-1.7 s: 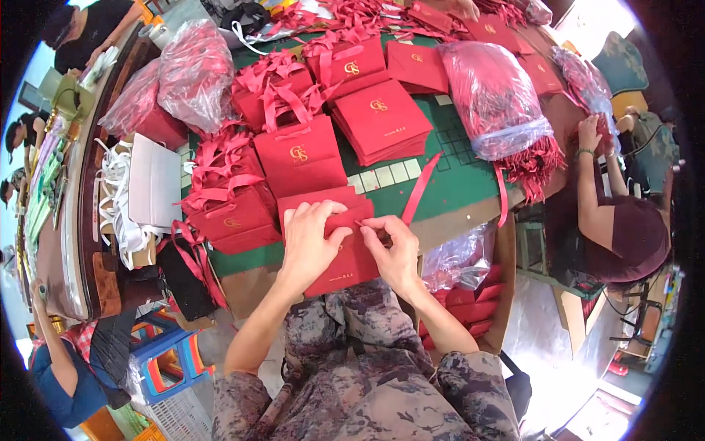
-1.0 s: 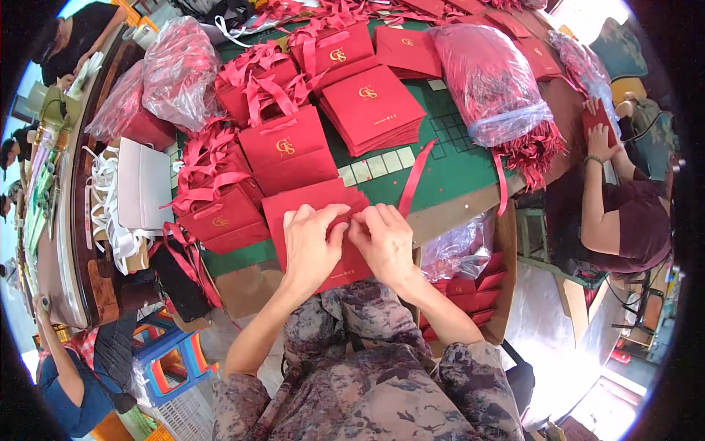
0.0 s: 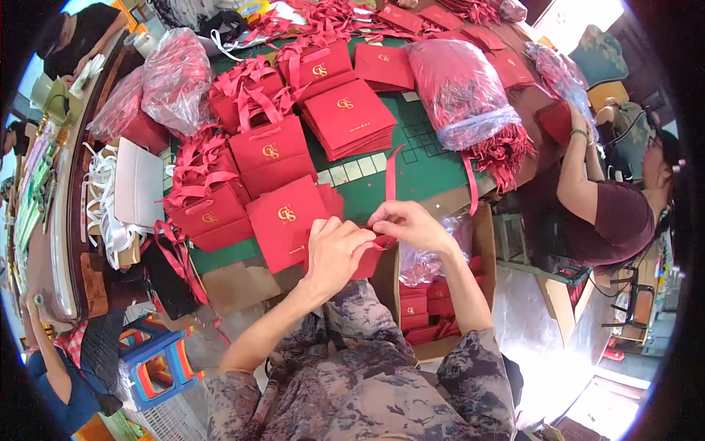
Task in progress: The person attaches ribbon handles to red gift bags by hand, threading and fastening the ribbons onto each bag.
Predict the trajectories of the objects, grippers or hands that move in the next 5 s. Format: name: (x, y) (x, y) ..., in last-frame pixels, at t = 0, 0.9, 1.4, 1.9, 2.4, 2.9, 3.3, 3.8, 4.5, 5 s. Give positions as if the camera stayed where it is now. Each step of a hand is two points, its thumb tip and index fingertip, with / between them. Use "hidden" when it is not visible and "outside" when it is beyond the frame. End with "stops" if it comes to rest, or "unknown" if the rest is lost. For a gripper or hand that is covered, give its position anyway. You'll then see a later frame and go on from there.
red gift bag with gold logo: (355, 254) (356, 262) (357, 268) (362, 269) (354, 260) (355, 268) (346, 279) (355, 280) (374, 252) (374, 251)
red ribbon handle: (391, 190) (392, 201) (371, 221) (373, 251) (386, 237) (377, 253) (360, 240) (364, 238) (376, 225) (375, 222)
left hand: (372, 246)/(370, 238) (370, 257)/(376, 250) (361, 256)/(363, 250) (363, 249)/(366, 240) (360, 233)/(359, 224) (345, 257)/(335, 247) (327, 265)/(327, 257) (331, 280)/(341, 263) (338, 253)/(339, 246) (340, 255)/(343, 250)
right hand: (378, 224)/(375, 221) (376, 248)/(371, 245) (420, 184)/(420, 182) (390, 276)/(395, 266) (432, 247)/(442, 249) (393, 260)/(407, 242) (348, 275)/(344, 260) (357, 273)/(362, 266) (355, 270)/(359, 265) (357, 262)/(363, 258)

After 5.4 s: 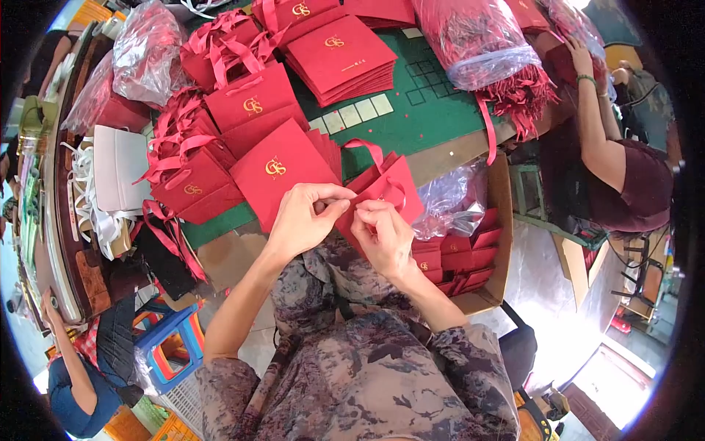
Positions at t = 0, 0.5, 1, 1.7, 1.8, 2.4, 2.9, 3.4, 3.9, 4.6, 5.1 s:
red gift bag with gold logo: (378, 202) (393, 187) (387, 184) (393, 184) (393, 184) (405, 187) (401, 198) (397, 202) (408, 201) (409, 199) (414, 190)
red ribbon handle: (382, 169) (398, 142) (398, 138) (405, 136) (405, 135) (414, 135) (411, 146) (404, 179) (397, 142) (392, 139) (405, 122)
left hand: (342, 205)/(348, 198) (354, 174)/(366, 159) (354, 170)/(364, 159) (362, 174)/(375, 159) (363, 174)/(375, 159) (383, 172)/(386, 163) (390, 185)/(397, 177) (398, 178)/(397, 168) (395, 169)/(394, 159) (400, 174)/(397, 151) (395, 193)/(388, 151)
right hand: (357, 217)/(365, 213) (383, 182)/(387, 173) (387, 183)/(388, 173) (386, 178)/(388, 168) (386, 178)/(388, 168) (395, 178)/(399, 167) (401, 167)/(400, 166) (398, 156)/(395, 161) (396, 113)/(401, 109) (388, 119)/(390, 112) (406, 91)/(409, 91)

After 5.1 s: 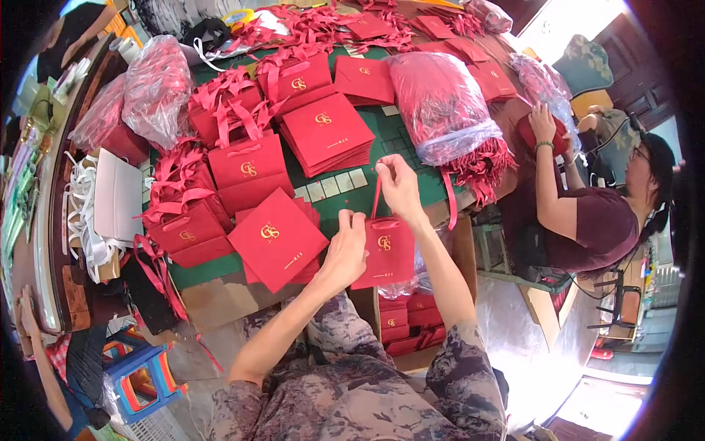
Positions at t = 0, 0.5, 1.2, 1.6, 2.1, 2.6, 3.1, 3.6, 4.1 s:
red gift bag with gold logo: (382, 252) (381, 246) (382, 251) (390, 239) (351, 230) (358, 223) (358, 223) (360, 233) (358, 241)
red ribbon handle: (378, 192) (383, 185) (384, 186) (368, 201) (360, 164) (372, 162) stops
red ribbon handle: (451, 198) (451, 198) (416, 193) (432, 198) (435, 199) (413, 201) (387, 195) (426, 198) (426, 200)
left hand: (366, 255)/(361, 218) (357, 237)/(349, 204) (362, 222)/(358, 209) (373, 245)/(357, 221) (382, 262)/(389, 236) (391, 260)/(387, 244) (375, 247)/(365, 234) (369, 214)/(368, 193) (368, 220)/(368, 206)
right hand: (380, 164)/(383, 164) (420, 178)/(421, 170) (409, 215)/(417, 218) (429, 214)/(422, 209) (430, 215)/(422, 219) (407, 216)/(398, 218) (384, 252)/(390, 233) (399, 231)/(400, 225) (385, 219)/(390, 215)

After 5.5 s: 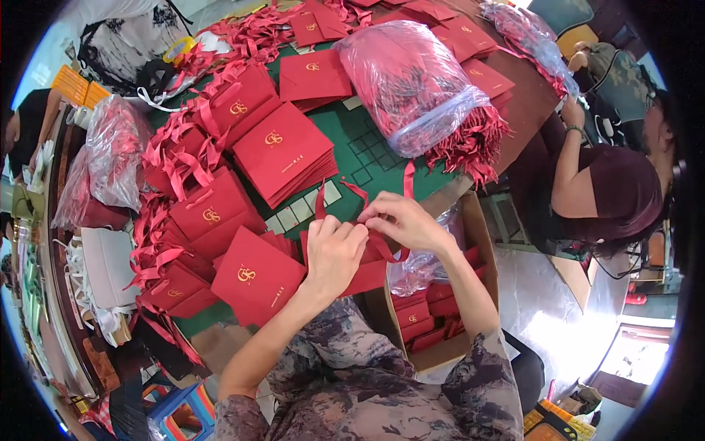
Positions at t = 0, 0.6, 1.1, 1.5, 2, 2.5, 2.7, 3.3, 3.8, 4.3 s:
red gift bag with gold logo: (352, 260) (357, 258) (361, 246) (361, 249) (361, 252) (362, 253) (362, 252) (364, 249) (365, 243) (367, 258)
red ribbon handle: (403, 215) (378, 231) (384, 220) (380, 224) (383, 228) (383, 228) (382, 227) (382, 223) (382, 216) (373, 253)
left hand: (364, 239)/(361, 236) (361, 232)/(353, 228) (338, 218)/(330, 204) (326, 242)/(323, 225) (319, 240)/(321, 233) (321, 241)/(322, 235) (325, 245)/(325, 232) (327, 242)/(327, 229) (342, 239)/(331, 225) (348, 242)/(345, 231)
right hand: (372, 224)/(367, 220) (388, 177)/(391, 173) (416, 175)/(420, 174) (346, 239)/(348, 233) (345, 251)/(350, 249) (346, 247)/(351, 246) (346, 246)/(351, 242) (345, 241)/(349, 238) (355, 244)/(353, 225) (352, 225)/(353, 224)

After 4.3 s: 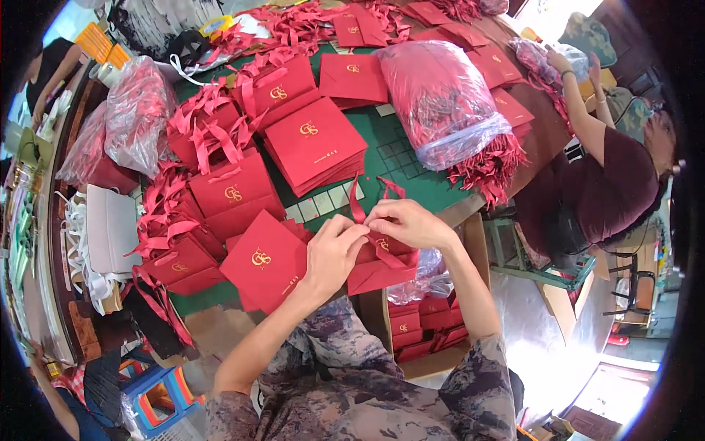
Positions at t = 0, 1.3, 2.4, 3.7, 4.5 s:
red gift bag with gold logo: (380, 259) (378, 251) (378, 248) (248, 170) (240, 200)
red ribbon handle: (380, 182) (387, 182) (378, 188) (222, 108) (224, 157)
red ribbon handle: (388, 255) (377, 241) (377, 234) (241, 122) (232, 172)
left hand: (365, 240)/(365, 230) (359, 214)/(348, 195) (375, 199)/(362, 184) (225, 205)/(197, 172) (299, 300)/(247, 263)
right hand: (372, 224)/(372, 224) (401, 179)/(404, 178) (393, 183)/(389, 181) (287, 147)/(287, 146) (318, 237)/(326, 221)

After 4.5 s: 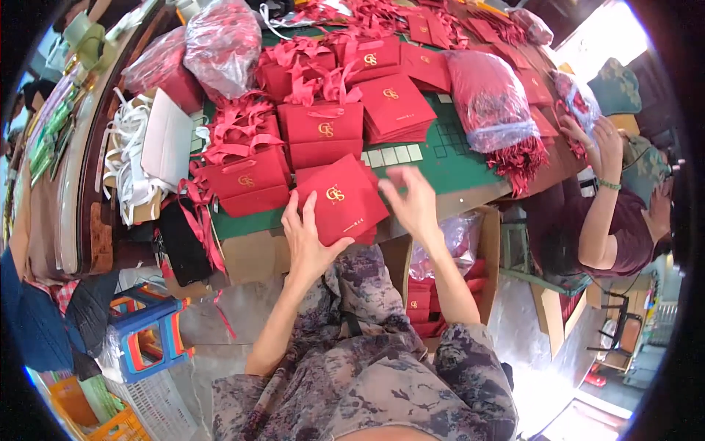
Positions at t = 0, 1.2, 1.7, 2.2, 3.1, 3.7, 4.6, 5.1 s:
red gift bag with gold logo: (339, 201) (382, 219) (380, 216) (384, 215) (399, 210) stops
red ribbon strip: hidden (495, 176) (470, 170) (463, 178) (462, 188) hidden hidden hidden
bunch of red ribbons: hidden hidden hidden hidden (506, 168) (464, 177) (467, 169) (455, 165)
left hand: (349, 240)/(314, 192) (371, 205)/(369, 184) (375, 201)/(377, 183) (381, 200)/(376, 185) (477, 144)/(452, 119) (466, 128)/(458, 116) (463, 205)/(472, 191) (467, 194)/(467, 168)
right hand: (383, 183)/(392, 171) (483, 176)/(487, 172) (462, 190)/(467, 187) (445, 202)/(452, 199) (510, 173)/(531, 182) (465, 185)/(472, 181) (495, 195)/(501, 193) (485, 183)/(490, 175)

